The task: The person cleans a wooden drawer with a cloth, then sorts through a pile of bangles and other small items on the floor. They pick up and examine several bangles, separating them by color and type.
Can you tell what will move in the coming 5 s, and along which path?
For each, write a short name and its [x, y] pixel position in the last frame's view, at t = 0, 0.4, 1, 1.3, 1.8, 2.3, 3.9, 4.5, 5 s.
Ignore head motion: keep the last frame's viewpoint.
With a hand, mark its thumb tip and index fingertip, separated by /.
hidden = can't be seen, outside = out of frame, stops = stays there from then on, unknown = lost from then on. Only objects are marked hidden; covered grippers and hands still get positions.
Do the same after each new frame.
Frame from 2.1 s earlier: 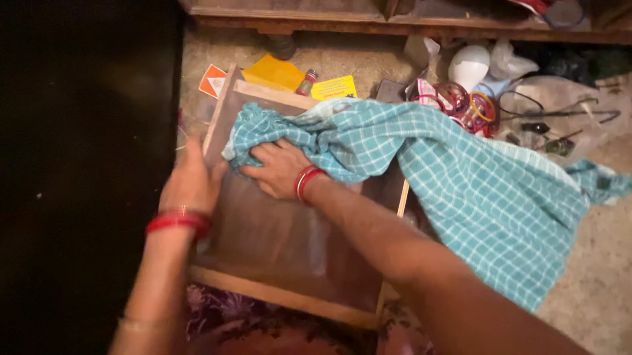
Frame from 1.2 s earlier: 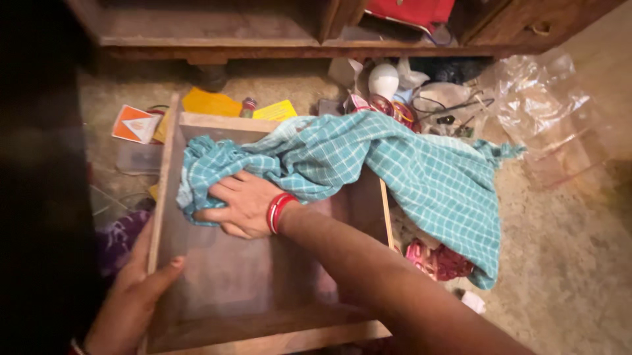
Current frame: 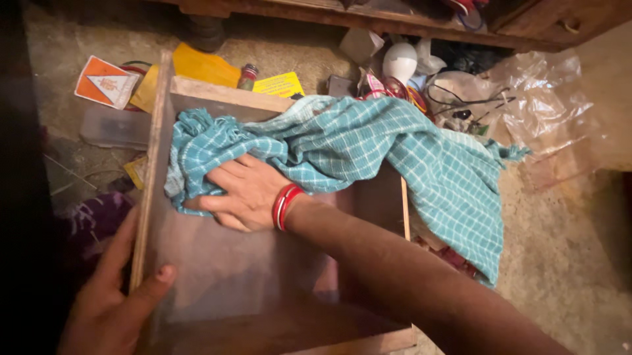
wooden drawer: [272, 237] [266, 250] [275, 254] [246, 246] [253, 254] [270, 247] [278, 256] [291, 239] [274, 252]
teal checked cloth: [375, 143] [368, 148] [415, 171] [402, 166] [395, 166] [397, 160] [403, 171] [439, 196] [491, 233]
left hand: [172, 272]/[150, 213] [170, 275]/[155, 213] [183, 311]/[97, 280] [168, 305]/[106, 269] [155, 318]/[115, 271] [161, 317]/[122, 266] [174, 321]/[135, 270] [189, 312]/[152, 263] [188, 302]/[145, 253]
right hand: [219, 213]/[188, 204] [218, 219]/[189, 208] [218, 225]/[194, 203] [281, 231]/[269, 206] [263, 265]/[261, 258] [193, 197]/[185, 184] [340, 270]/[321, 275] unknown

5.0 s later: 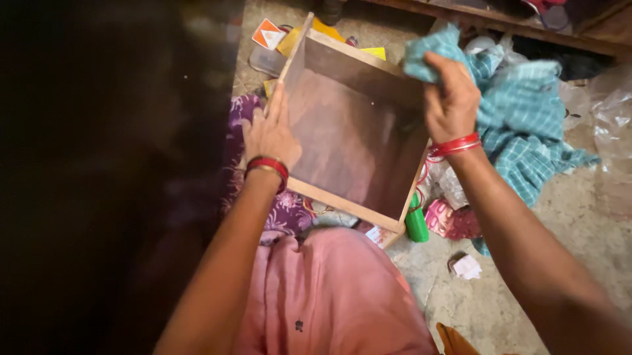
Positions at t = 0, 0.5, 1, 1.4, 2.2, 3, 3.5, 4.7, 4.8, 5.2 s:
wooden drawer: [351, 130] [350, 145] [358, 142] [363, 127] [368, 117] [375, 107] [380, 104] stops
teal checked cloth: [513, 113] [483, 107] [503, 111] [552, 109] [562, 139] [541, 125] [598, 229] [597, 246] stops
green ribbon: [460, 111] [460, 111] [460, 111] [460, 111] [460, 111] [460, 111] [460, 111] outside [603, 153] [603, 153]
left hand: [287, 137]/[280, 91] [291, 148]/[285, 92] [289, 142]/[289, 89] [293, 137]/[292, 80] [275, 119]/[269, 88] [326, 135]/[313, 96] [322, 130]/[315, 95] [321, 130]/[316, 99] [324, 131]/[319, 99] [396, 137]/[378, 90]
right hand: [426, 90]/[419, 63] [377, 132]/[369, 114] [425, 120]/[428, 121] outside [432, 151]/[442, 156] [570, 135]/[593, 132] outside [625, 127]/[625, 137] outside [544, 155]/[600, 137]

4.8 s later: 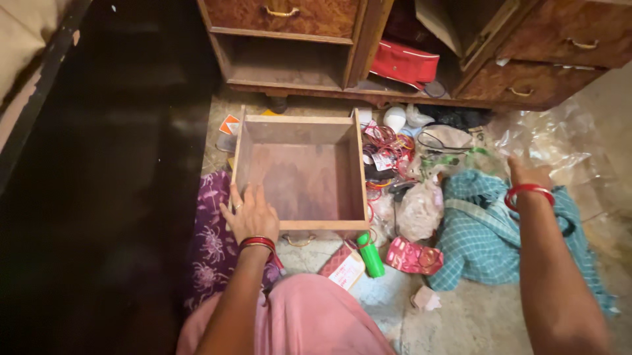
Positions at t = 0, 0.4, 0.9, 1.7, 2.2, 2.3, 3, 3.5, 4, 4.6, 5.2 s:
black keypad mobile phone: hidden hidden hidden hidden hidden [375, 171] [436, 193] [418, 206] [401, 217] [405, 214] [494, 205]
left hand: [269, 207]/[259, 185] [318, 194]/[293, 167] [555, 280]/[563, 224] [343, 238]/[330, 205] [342, 246]/[330, 211] [343, 246]/[330, 211] [339, 251]/[330, 216] [384, 225]/[369, 195] [387, 199]/[381, 200] [387, 205]/[377, 205] [356, 250]/[343, 213]
right hand: [510, 156]/[549, 163] [426, 173]/[454, 150] [447, 204]/[423, 184] [403, 216]/[395, 208] [365, 178]/[364, 166] [368, 181]/[367, 165] [466, 174]/[429, 171] [420, 188]/[414, 203] [408, 191]/[405, 210] [433, 208]/[424, 223] [469, 213]/[484, 210]

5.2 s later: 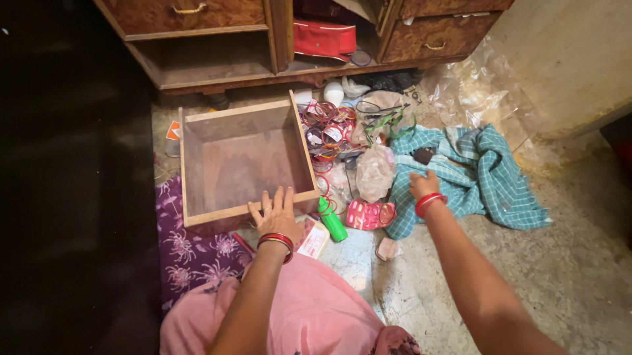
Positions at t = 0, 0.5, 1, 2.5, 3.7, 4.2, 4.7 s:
wooden drawer: [247, 164] [247, 164] [247, 164] [247, 164] [247, 164] [256, 157] [262, 159]
crumpled whitish plastic bag: [375, 173] [382, 171] [458, 149] [465, 152] stops
small clear plastic bag: [338, 185] [338, 185] [338, 185] [353, 191] [376, 192] stops
left hand: [307, 219]/[289, 187] [311, 225]/[293, 189] [313, 224]/[294, 187] [313, 228]/[297, 191] [308, 227]/[294, 187] [230, 195]/[177, 185] [211, 207]/[204, 200]
right hand: [408, 168]/[421, 163] [388, 171]/[392, 161] [447, 155]/[449, 151] [354, 215]/[350, 195] [414, 149]/[443, 140] [315, 171]/[327, 160] [328, 183]/[334, 183]

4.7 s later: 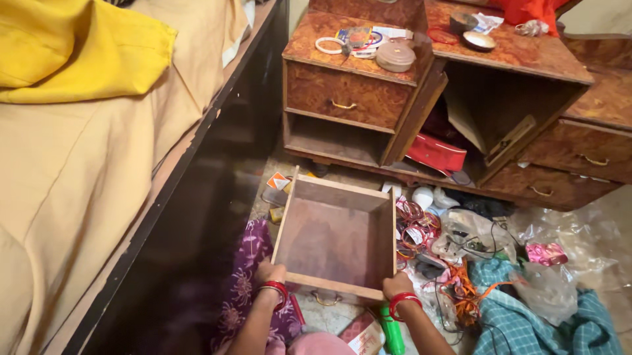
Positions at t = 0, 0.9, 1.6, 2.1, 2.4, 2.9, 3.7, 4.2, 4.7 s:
wooden drawer: [336, 240] [338, 245] [330, 220] [323, 195] [322, 194] [321, 194] [320, 192] [318, 189] [319, 186]
left hand: [278, 270]/[272, 262] [281, 262]/[281, 258] [264, 237]/[270, 228] [258, 202]/[267, 197] [257, 201]/[266, 195] [255, 204]/[264, 195] [256, 197]/[264, 193] [255, 195]/[262, 186] [258, 193]/[261, 181]
right hand: [387, 281]/[392, 282] [388, 279]/[395, 283] [387, 253]/[394, 250] [378, 224]/[382, 221] [378, 222]/[381, 219] [377, 221]/[383, 218] [381, 216]/[384, 213] [374, 211]/[379, 204] [372, 223]/[355, 221]

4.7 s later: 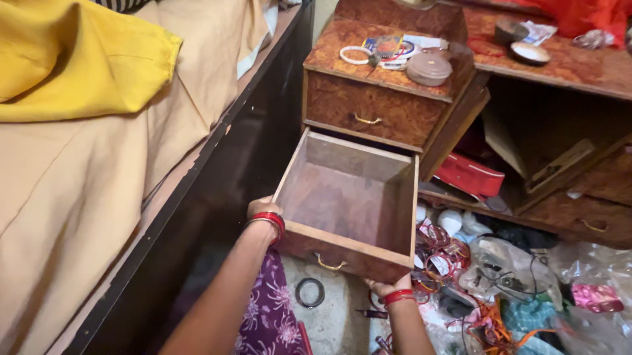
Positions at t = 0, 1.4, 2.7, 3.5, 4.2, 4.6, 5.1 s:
wooden drawer: [346, 202] [350, 176] stops
left hand: [279, 205]/[283, 192] [305, 187]/[282, 171] [369, 301]/[365, 256] [384, 311]/[379, 267] [385, 320]/[379, 270] [388, 318]/[384, 268] [391, 321]/[384, 266]
right hand: [403, 248]/[383, 244] [425, 232]/[429, 227] [430, 336]/[450, 312] [436, 304]/[443, 277] [438, 308]/[443, 279] [439, 306]/[445, 279] [440, 302]/[445, 275]

